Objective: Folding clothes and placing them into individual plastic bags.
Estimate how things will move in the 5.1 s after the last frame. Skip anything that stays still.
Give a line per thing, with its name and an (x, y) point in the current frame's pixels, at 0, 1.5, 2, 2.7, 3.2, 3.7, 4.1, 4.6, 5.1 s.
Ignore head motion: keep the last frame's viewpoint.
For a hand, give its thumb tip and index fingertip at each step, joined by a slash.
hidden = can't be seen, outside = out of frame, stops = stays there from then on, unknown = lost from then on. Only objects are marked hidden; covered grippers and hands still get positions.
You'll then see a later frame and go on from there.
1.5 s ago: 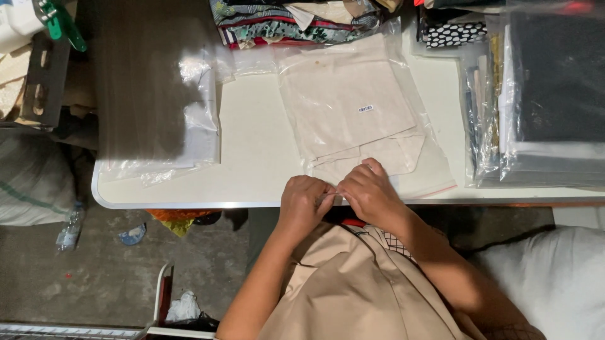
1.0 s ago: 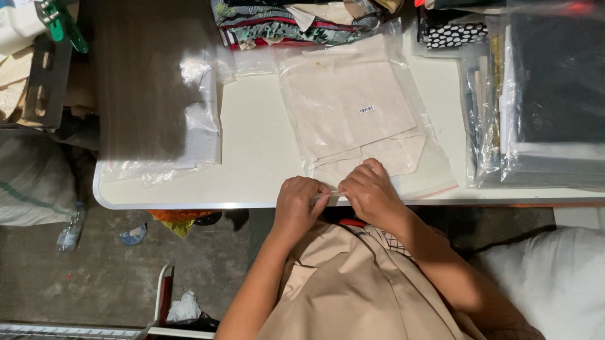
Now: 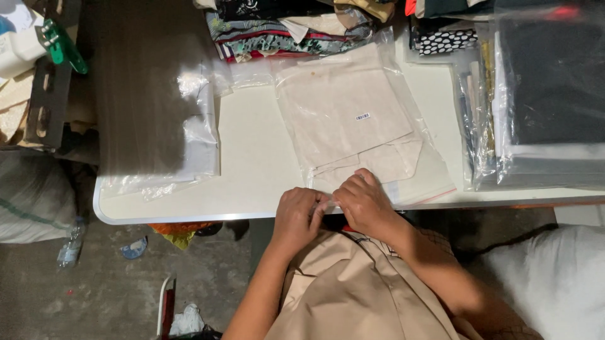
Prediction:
cream garment in clear plastic bag: (353, 123) (364, 148) (352, 157) outside (597, 116) outside (566, 85) stops
left hand: (322, 203)/(319, 202) (359, 153)/(356, 148) (300, 119)/(287, 112) (496, 107)/(483, 99) (486, 127)/(470, 121) (396, 128)/(396, 123) (325, 119)/(327, 116) (325, 117)/(327, 115) (318, 114)/(317, 114)
right hand: (342, 200)/(338, 199) (412, 207)/(440, 189) (405, 193)/(404, 182) outside outside (598, 67)/outside (349, 27)/(355, 6) outside outside

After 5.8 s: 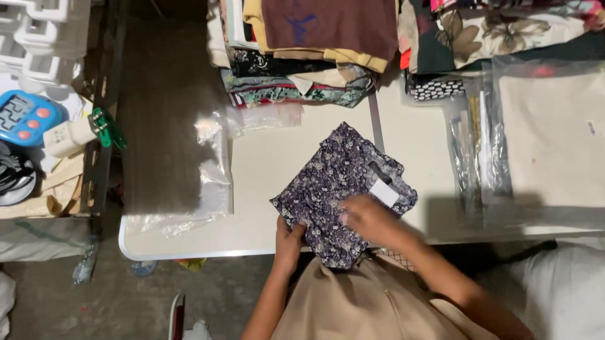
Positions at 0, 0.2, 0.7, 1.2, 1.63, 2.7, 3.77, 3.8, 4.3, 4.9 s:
purple floral garment: (342, 194) (336, 197) (364, 197) (374, 194) (374, 197) (382, 190) stops
clear zip plastic bag: hidden hidden hidden hidden hidden (258, 147) (332, 171) (335, 172) (346, 184) (299, 173)
left hand: (302, 222)/(296, 209) (304, 220)/(293, 211) (317, 190)/(298, 173) (355, 202)/(341, 177) (271, 190)/(253, 176) (293, 191)/(290, 181) (249, 191)/(240, 177) (250, 190)/(240, 177) (266, 184)/(263, 186) (208, 173)/(200, 168)
right hand: (341, 219)/(337, 208) (369, 173)/(383, 153) (406, 194)/(423, 188) (366, 194)/(370, 173) (380, 185)/(380, 164) (377, 175)/(379, 162) (415, 189)/(420, 181) (421, 190)/(426, 182) (412, 222)/(431, 191) (380, 207)/(380, 198)

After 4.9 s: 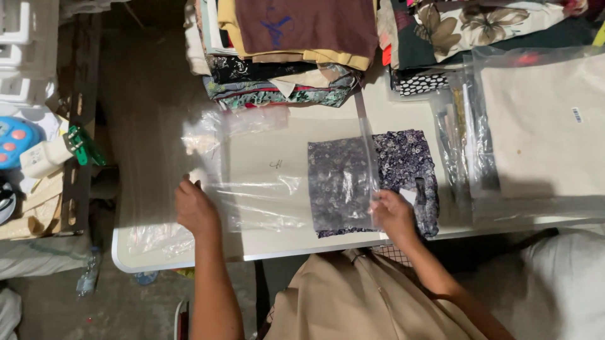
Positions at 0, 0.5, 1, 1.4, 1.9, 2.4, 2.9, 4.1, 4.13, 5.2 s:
purple floral garment: (372, 184) (372, 184) (372, 184) (372, 184) (372, 184) (372, 184) (372, 184) (384, 187) (387, 187) (349, 201)
clear zip plastic bag: (288, 176) (288, 180) (280, 179) (261, 189) (267, 186) (263, 188) (263, 187) (263, 187) (263, 187) (274, 170)
left hand: (195, 183)/(187, 178) (203, 195)/(195, 190) (196, 191)/(186, 189) (336, 202)/(328, 202) (335, 202)/(329, 203) (327, 202)/(323, 205) (330, 208)/(325, 196) (274, 193)/(272, 189) (278, 193)/(275, 188) (322, 188)/(323, 174)
right hand: (373, 205)/(372, 197) (364, 225)/(375, 202) (362, 230)/(364, 211) (336, 246)/(338, 233) (335, 193)/(337, 194) (330, 193)/(336, 199) (322, 201)/(323, 199) (343, 183)/(342, 164) (350, 182)/(347, 163) (308, 178)/(298, 167)

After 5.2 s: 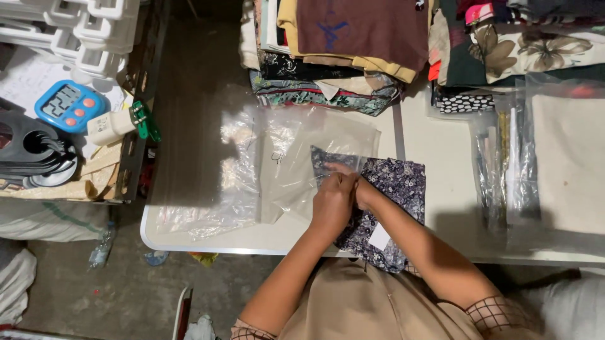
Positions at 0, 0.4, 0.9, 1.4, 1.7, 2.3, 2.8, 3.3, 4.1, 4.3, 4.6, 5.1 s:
purple floral garment: (373, 206) (376, 203) (363, 199) (402, 221) (409, 218) (391, 199) (395, 209) (401, 224) (385, 219) (377, 212) (368, 205) (372, 202)
clear zip plastic bag: (304, 165) (304, 164) (302, 162) (360, 160) (363, 155) (345, 150) (359, 166) (383, 171) (376, 177) (370, 179) (370, 188) (375, 193)
left hand: (352, 189)/(355, 176) (337, 212)/(341, 190) (321, 218)/(322, 194) (350, 227)/(350, 208) (347, 228)/(347, 204) (349, 230)/(347, 202) (348, 242)/(353, 217) (341, 248)/(347, 218) (344, 263)/(353, 227) (345, 269)/(351, 232) (345, 281)/(349, 243) (334, 282)/(345, 249)
right hand: (334, 178)/(326, 166) (334, 174)/(335, 155) (329, 169)/(339, 127) (396, 190)/(449, 166) (370, 203)/(390, 180) (335, 165)/(353, 138) (385, 169)/(414, 136) (352, 184)/(362, 160) (379, 172)/(370, 166) (362, 158)/(352, 150) (374, 142)/(372, 126) (348, 166)/(357, 142)

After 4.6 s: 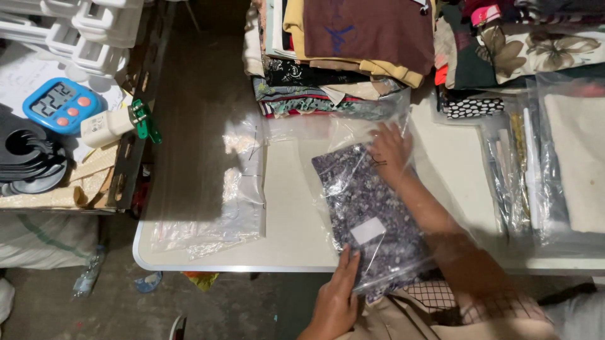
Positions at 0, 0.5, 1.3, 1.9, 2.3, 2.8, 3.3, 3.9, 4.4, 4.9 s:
purple floral garment: (372, 213) (377, 210) (374, 189) (376, 185) (375, 188) (372, 189) (371, 186) (371, 181) (362, 171) (362, 175)
clear zip plastic bag: (373, 196) (379, 201) (377, 196) (381, 196) (377, 202) (375, 200) (372, 198) (371, 194) (362, 184) (362, 183)
left hand: (352, 294)/(356, 253) (341, 295)/(352, 259) (340, 298)/(350, 261) (345, 263)/(337, 236) (358, 166)/(341, 136) (355, 153)/(338, 126) (321, 148)/(299, 134) (322, 161)/(304, 145) (367, 242)/(355, 204) (361, 276)/(365, 261)
right hand: (375, 151)/(373, 134) (350, 175)/(358, 150) (340, 166)/(350, 143) (428, 334)/(412, 315) (373, 151)/(380, 126) (365, 144)/(370, 120) (400, 137)/(413, 124) (416, 155)/(436, 137) (394, 228)/(400, 196) (419, 269)/(422, 254)

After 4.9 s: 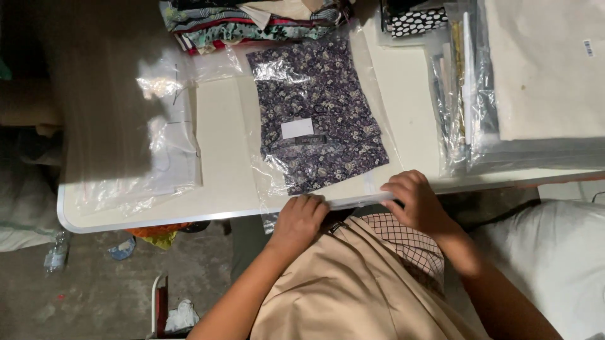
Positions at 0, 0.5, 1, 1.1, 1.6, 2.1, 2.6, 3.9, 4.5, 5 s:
left hand: (325, 220)/(327, 204) (317, 192)/(317, 183) (384, 180)/(381, 175) (387, 179)/(380, 180) (386, 181)/(381, 178) (373, 180)/(367, 178) (375, 181)/(370, 181) (357, 185)/(351, 184) (353, 186)/(349, 182) (351, 187)/(346, 186)
right hand: (383, 205)/(385, 189) (394, 178)/(393, 177) (393, 178)/(391, 178) (393, 177)/(391, 178) (392, 178)/(392, 179) (393, 177)/(393, 176) (389, 180)/(383, 180) (377, 184)/(374, 174) (375, 180)/(368, 179) (365, 183)/(358, 184)

